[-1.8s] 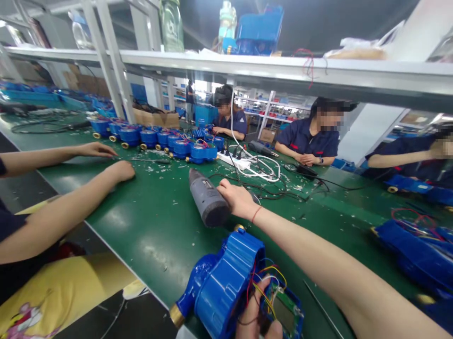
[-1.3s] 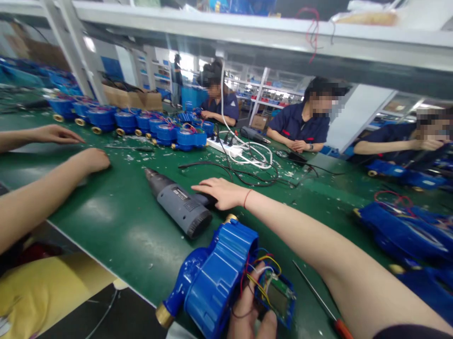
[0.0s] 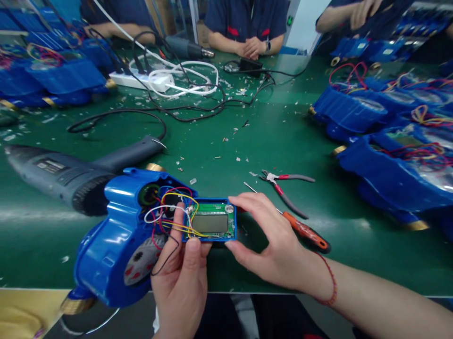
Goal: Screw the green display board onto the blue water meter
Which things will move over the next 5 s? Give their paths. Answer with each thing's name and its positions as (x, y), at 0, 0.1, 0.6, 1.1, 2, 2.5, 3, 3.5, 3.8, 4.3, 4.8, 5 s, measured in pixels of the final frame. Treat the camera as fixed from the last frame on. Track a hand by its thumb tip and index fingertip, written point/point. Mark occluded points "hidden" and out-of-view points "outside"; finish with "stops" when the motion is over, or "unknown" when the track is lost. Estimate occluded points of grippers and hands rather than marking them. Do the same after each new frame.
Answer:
green display board in blue tray: (210, 221) (210, 221) (210, 222) (210, 221) (214, 218) (213, 220) (215, 221) (215, 222) (215, 223) (211, 227) stops
left hand: (194, 232)/(179, 209) (195, 232)/(178, 208) (195, 232)/(178, 210) (197, 231)/(180, 211) (200, 225)/(187, 207) (203, 225)/(197, 211) (205, 227)/(196, 209) (205, 224)/(194, 210) (201, 224)/(198, 215) (221, 239)/(184, 206) (224, 246)/(181, 209) (224, 245)/(180, 209)
right hand: (231, 240)/(230, 204) (231, 240)/(229, 204) (226, 243)/(228, 204) (223, 241)/(228, 204) (235, 234)/(226, 206) (232, 236)/(228, 206) (229, 236)/(231, 211) (230, 233)/(229, 212) (227, 238)/(230, 213) (231, 254)/(230, 212) (230, 263)/(230, 213) (230, 261)/(230, 213)

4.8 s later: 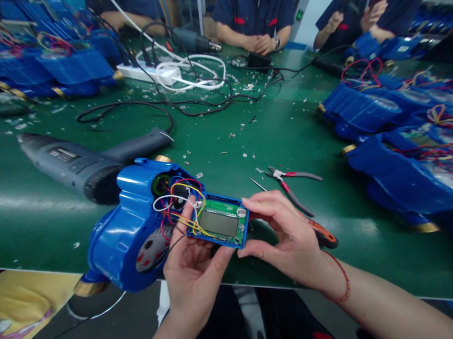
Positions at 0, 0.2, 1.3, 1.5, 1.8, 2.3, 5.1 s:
left hand: (231, 238)/(191, 201) (232, 238)/(190, 200) (231, 234)/(195, 196) (231, 234)/(192, 197) (228, 231)/(191, 199) (234, 237)/(191, 197) (239, 244)/(194, 203)
right hand: (238, 255)/(240, 205) (238, 253)/(240, 205) (241, 245)/(231, 240) (242, 243)/(236, 250) (249, 241)/(251, 249) (244, 250)/(239, 250) unknown

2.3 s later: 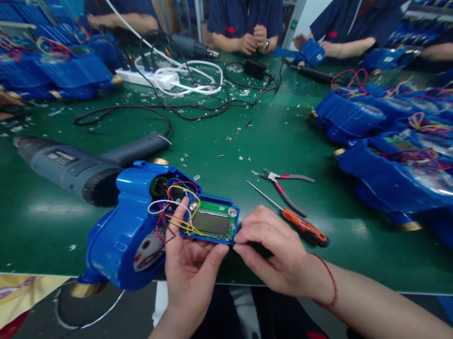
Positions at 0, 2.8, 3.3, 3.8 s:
orange-handled screwdriver: (290, 217) hidden hidden (280, 251)
left hand: (230, 237)/(188, 198) (235, 244)/(191, 204) (236, 245)/(187, 207) (231, 244)/(177, 209)

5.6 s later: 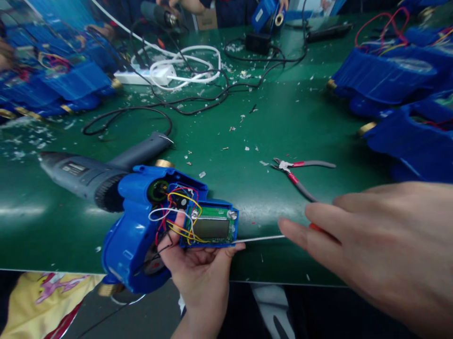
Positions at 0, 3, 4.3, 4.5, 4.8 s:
left hand: (239, 236)/(180, 223) (232, 235)/(181, 235) (232, 235)/(181, 234) (229, 236)/(180, 230) (232, 234)/(179, 225)

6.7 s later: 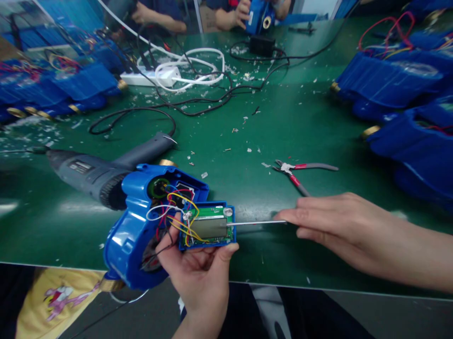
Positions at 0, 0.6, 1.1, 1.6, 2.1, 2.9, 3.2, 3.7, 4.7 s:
orange-handled screwdriver: (267, 234) (236, 246) (238, 229) (282, 198) (245, 242) (265, 213) (259, 219) (242, 263) (264, 202)
left hand: (233, 236)/(178, 222) (228, 236)/(182, 232) (233, 237)/(185, 228) (233, 235)/(180, 220) (234, 238)/(185, 226) (235, 237)/(182, 221) (234, 237)/(184, 220) (240, 242)/(184, 220) (234, 242)/(191, 216)

